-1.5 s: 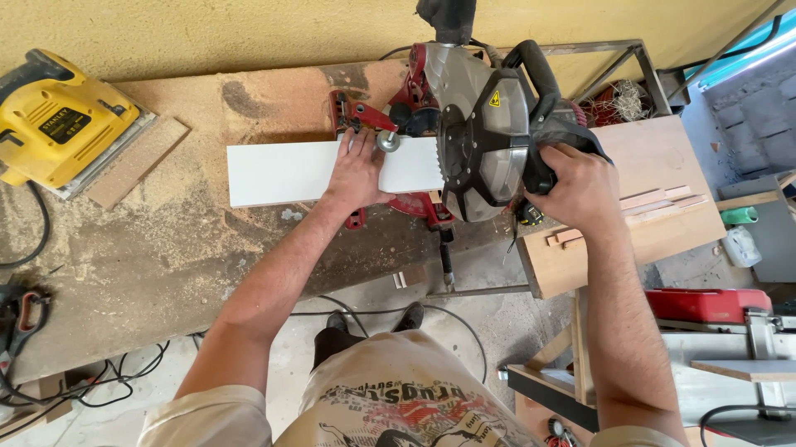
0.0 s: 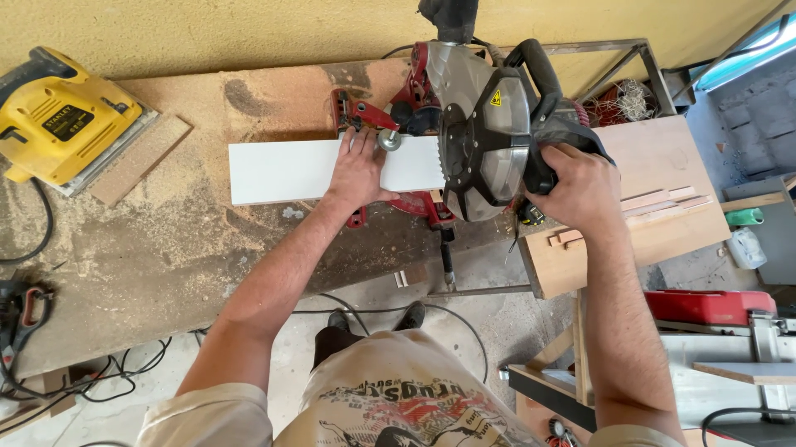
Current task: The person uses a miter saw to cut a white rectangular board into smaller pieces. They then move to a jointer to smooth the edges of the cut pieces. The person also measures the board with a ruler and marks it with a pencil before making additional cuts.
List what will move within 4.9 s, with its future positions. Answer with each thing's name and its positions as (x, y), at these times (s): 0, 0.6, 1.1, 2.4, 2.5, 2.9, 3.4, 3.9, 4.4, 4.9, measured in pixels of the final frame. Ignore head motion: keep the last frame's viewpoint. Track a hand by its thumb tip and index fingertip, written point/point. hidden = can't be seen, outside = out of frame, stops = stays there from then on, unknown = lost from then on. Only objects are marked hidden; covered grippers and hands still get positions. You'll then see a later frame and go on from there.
left hand: (396, 197)/(384, 149) (396, 198)/(384, 150) (404, 199)/(385, 151) (405, 196)/(384, 152) (405, 196)/(384, 153) (406, 196)/(384, 152) (406, 196)/(383, 151) (407, 196)/(401, 166) (401, 185)/(416, 159) (399, 183)/(412, 158)

